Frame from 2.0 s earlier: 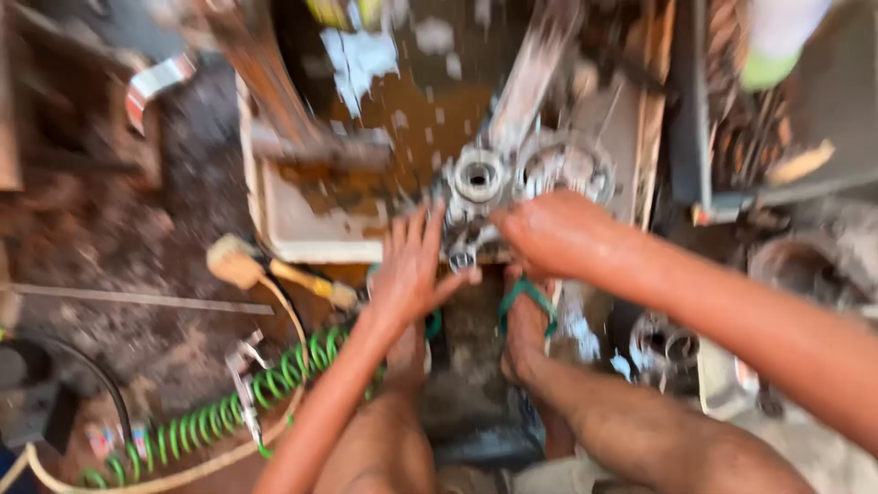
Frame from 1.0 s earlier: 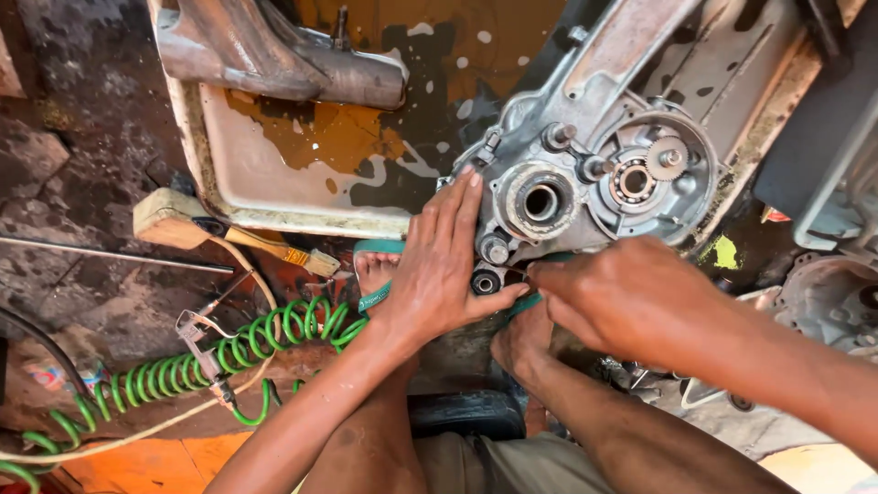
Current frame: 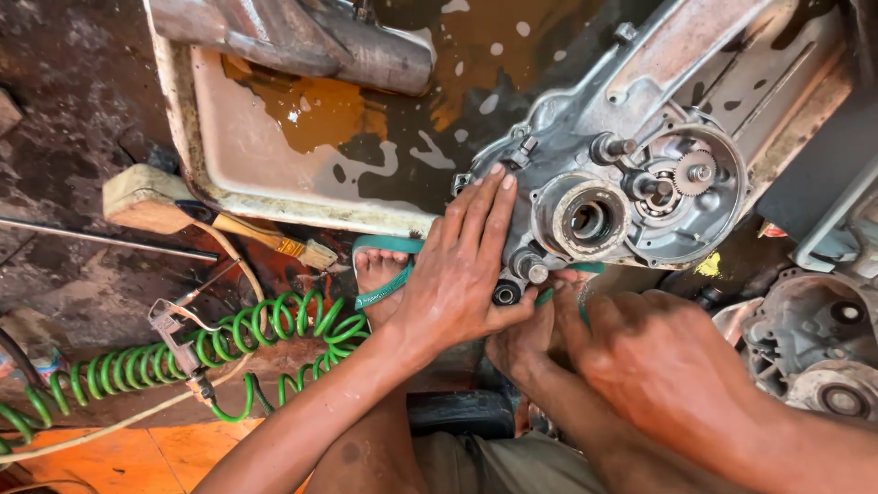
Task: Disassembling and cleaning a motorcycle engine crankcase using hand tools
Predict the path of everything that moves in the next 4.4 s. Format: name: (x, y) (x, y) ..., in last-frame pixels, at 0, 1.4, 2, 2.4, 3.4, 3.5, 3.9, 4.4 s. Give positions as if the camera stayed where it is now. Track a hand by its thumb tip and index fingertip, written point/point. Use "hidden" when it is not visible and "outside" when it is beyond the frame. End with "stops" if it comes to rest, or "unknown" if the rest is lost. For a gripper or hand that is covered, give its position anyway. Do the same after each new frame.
silver engine crankcase half: (615, 172) (600, 180) stops
small green-handled scraper tool: hidden (536, 282) (544, 285) (607, 297) (549, 292) (545, 289) stops
left hand: (537, 289)/(510, 180) (523, 300)/(495, 183) (518, 292)/(495, 182) (522, 298)/(494, 183) (520, 293)/(492, 184) stops
right hand: (597, 324)/(564, 279) (551, 303)/(570, 325) (559, 300)/(550, 296) (566, 290)/(574, 315) (562, 306)/(539, 292) (557, 300)/(534, 285) (548, 294)/(547, 306) (551, 296)/(547, 306)

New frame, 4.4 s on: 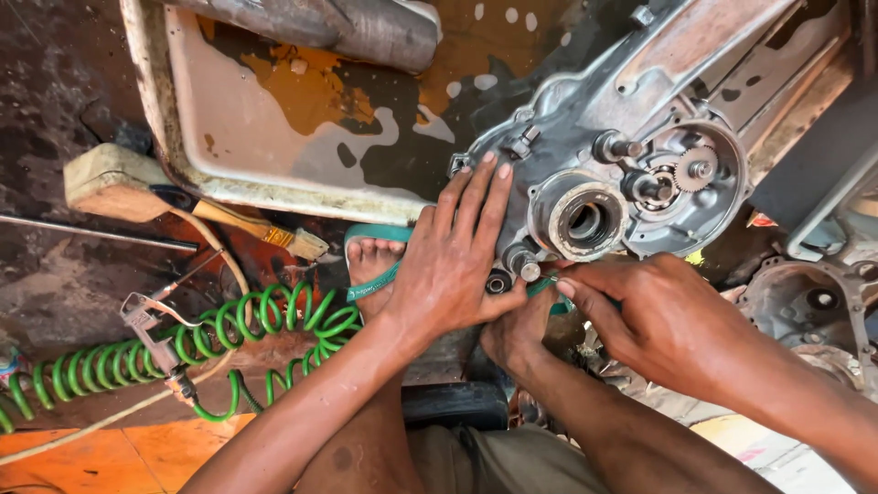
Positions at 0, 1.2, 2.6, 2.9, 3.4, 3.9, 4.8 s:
small green-handled scraper tool: (554, 277) (627, 279) hidden (557, 280) (597, 292) (595, 288) (590, 280)
right hand: (566, 288)/(558, 297) (584, 275)/(574, 286) (592, 336)/(574, 292) (566, 302)/(551, 280) (570, 290)/(552, 265) (555, 291)/(552, 297) (563, 284)/(547, 269)

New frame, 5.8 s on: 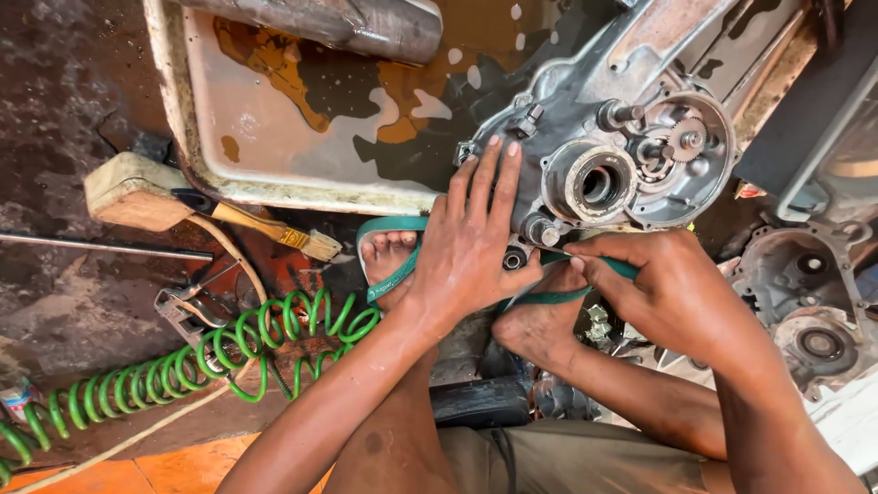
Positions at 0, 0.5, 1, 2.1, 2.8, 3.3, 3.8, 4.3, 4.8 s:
small green-handled scraper tool: (606, 263) (598, 266) (602, 259) (611, 275) (620, 275) (626, 275) (553, 259) (561, 262) (573, 267)
left hand: (533, 251)/(513, 150) (536, 251)/(514, 152) (535, 254)/(513, 152) (541, 252)/(518, 150) (557, 258)/(520, 156) (545, 253)/(522, 155) (543, 252)/(518, 156) (541, 250)/(519, 152) (552, 269)/(511, 151)
right hand: (582, 262)/(566, 256) (580, 261)/(560, 251) (576, 253)/(555, 253) (590, 274)/(568, 259) (565, 286)/(544, 267) (602, 266)/(581, 273) (574, 280)/(565, 287) (583, 285)/(581, 299) (552, 272)/(572, 284)

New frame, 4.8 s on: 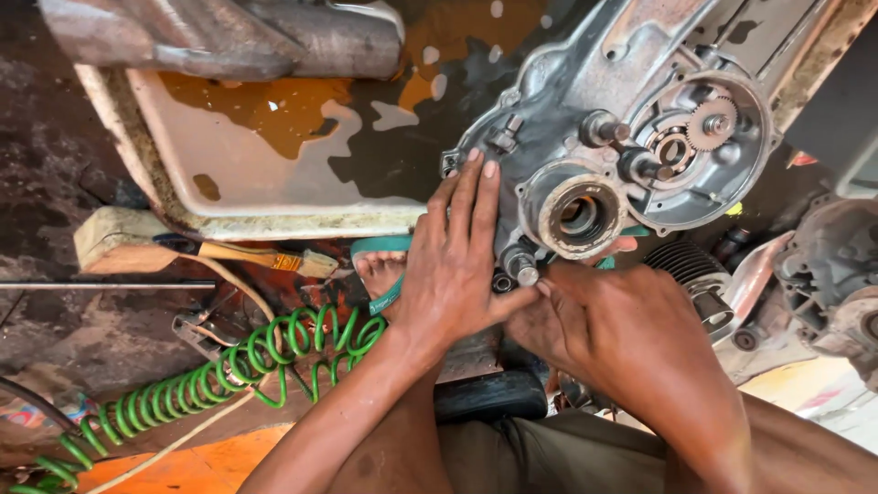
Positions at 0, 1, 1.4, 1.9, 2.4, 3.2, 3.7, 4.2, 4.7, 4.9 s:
small green-handled scraper tool: (568, 292) (597, 310) (592, 300) hidden hidden (568, 267) (570, 260) (571, 254) (573, 247) (593, 285)
left hand: (550, 287)/(491, 167) (539, 295)/(492, 165) (534, 267)/(494, 164) (546, 288)/(485, 177) (542, 276)/(483, 175) (529, 283)/(476, 177) (524, 285)/(469, 175) (524, 280)/(466, 177) (531, 281)/(473, 172) (531, 284)/(475, 176)
right hand: (542, 301)/(565, 313) (568, 300)/(559, 296) (571, 291)/(551, 277) (542, 315)/(544, 265) (558, 295)/(553, 267) (589, 299)/(567, 268) (566, 291)/(560, 264) (570, 300)/(557, 268) (559, 280)/(575, 309) (550, 281)/(541, 292)

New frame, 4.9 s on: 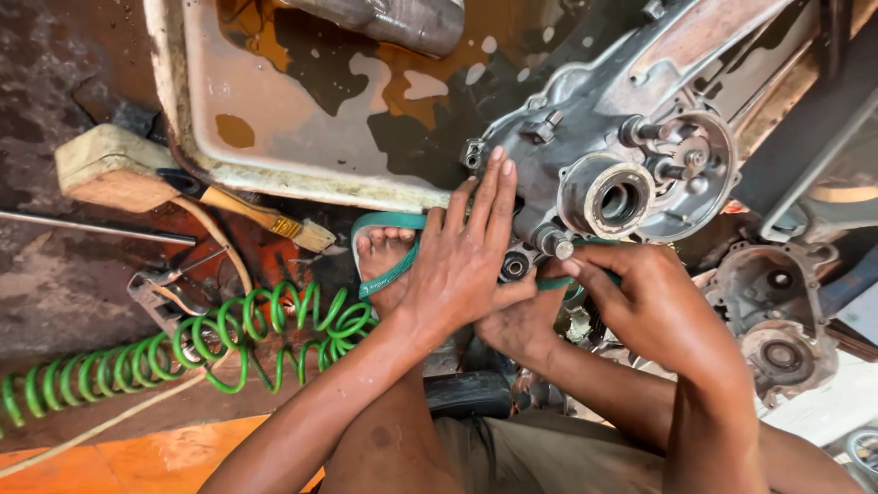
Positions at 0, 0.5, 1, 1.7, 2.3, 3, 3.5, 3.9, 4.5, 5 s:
silver engine crankcase half: (631, 151) (630, 142) (627, 147) (632, 149) (639, 141) (639, 143) (628, 129) (622, 160) (634, 170) (634, 170)
small green-handled scraper tool: (601, 272) (620, 284) (622, 298) hidden hidden hidden (621, 257) (749, 354) hidden hidden
metal air blow gun with green coiled hose: (162, 302) (162, 302) (162, 302) (162, 302) (162, 302) (162, 302) (162, 302) (162, 302) (162, 302) (187, 296)
left hand: (531, 276)/(507, 165) (535, 274)/(506, 164) (531, 278)/(504, 167) (543, 272)/(504, 167) (553, 275)/(509, 170) (531, 273)/(508, 170) (539, 269)/(528, 177) (499, 217)/(490, 142) (290, 283)/(205, 275) (218, 295)/(163, 309)
right hand: (566, 265)/(551, 278) (592, 274)/(573, 268) (599, 285)/(587, 272) (577, 286)/(538, 276) (571, 286)/(534, 279) (578, 268)/(575, 271) (621, 270)/(610, 261) (766, 381)/(747, 350) (608, 278)/(600, 256) (580, 260)/(573, 228)

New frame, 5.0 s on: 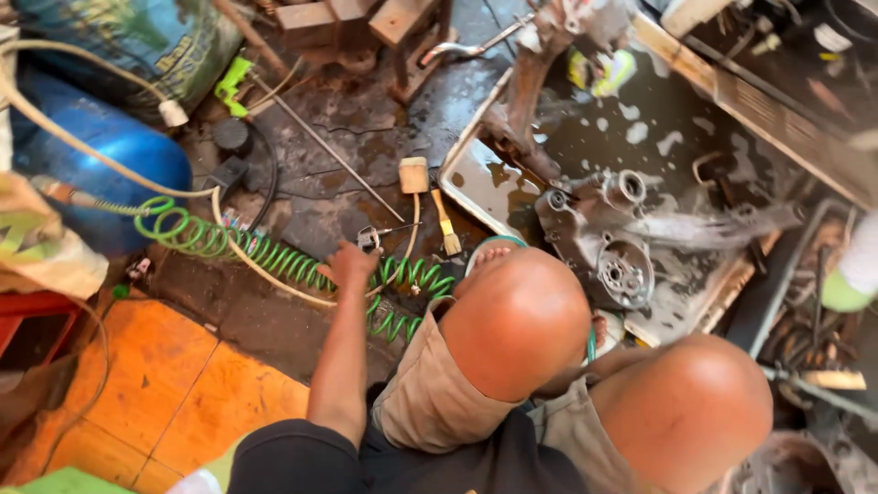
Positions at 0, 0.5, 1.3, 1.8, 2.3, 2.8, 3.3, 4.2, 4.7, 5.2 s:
metal air blow gun with green coiled hose: (366, 243) (546, 143) (570, 209) (580, 199) (578, 202) (593, 189) (585, 185) (568, 204) (558, 209) (555, 205)
left hand: (380, 250)/(346, 248) (567, 165)/(556, 156) (580, 205)/(563, 193) (599, 200)/(577, 185) (602, 199)/(583, 179) (592, 191)/(573, 170) (580, 193)/(567, 172) (566, 186)/(556, 179) (562, 193)/(552, 183) (555, 183)/(549, 177)
right hand: (591, 271)/(589, 260) (617, 247)/(624, 205) (616, 249)/(605, 265) (597, 240)/(580, 258) (592, 241)/(576, 260) (618, 243)/(594, 258) (632, 263)/(611, 276) (603, 261)/(591, 281) (602, 230)/(598, 250) (593, 230)/(595, 253)

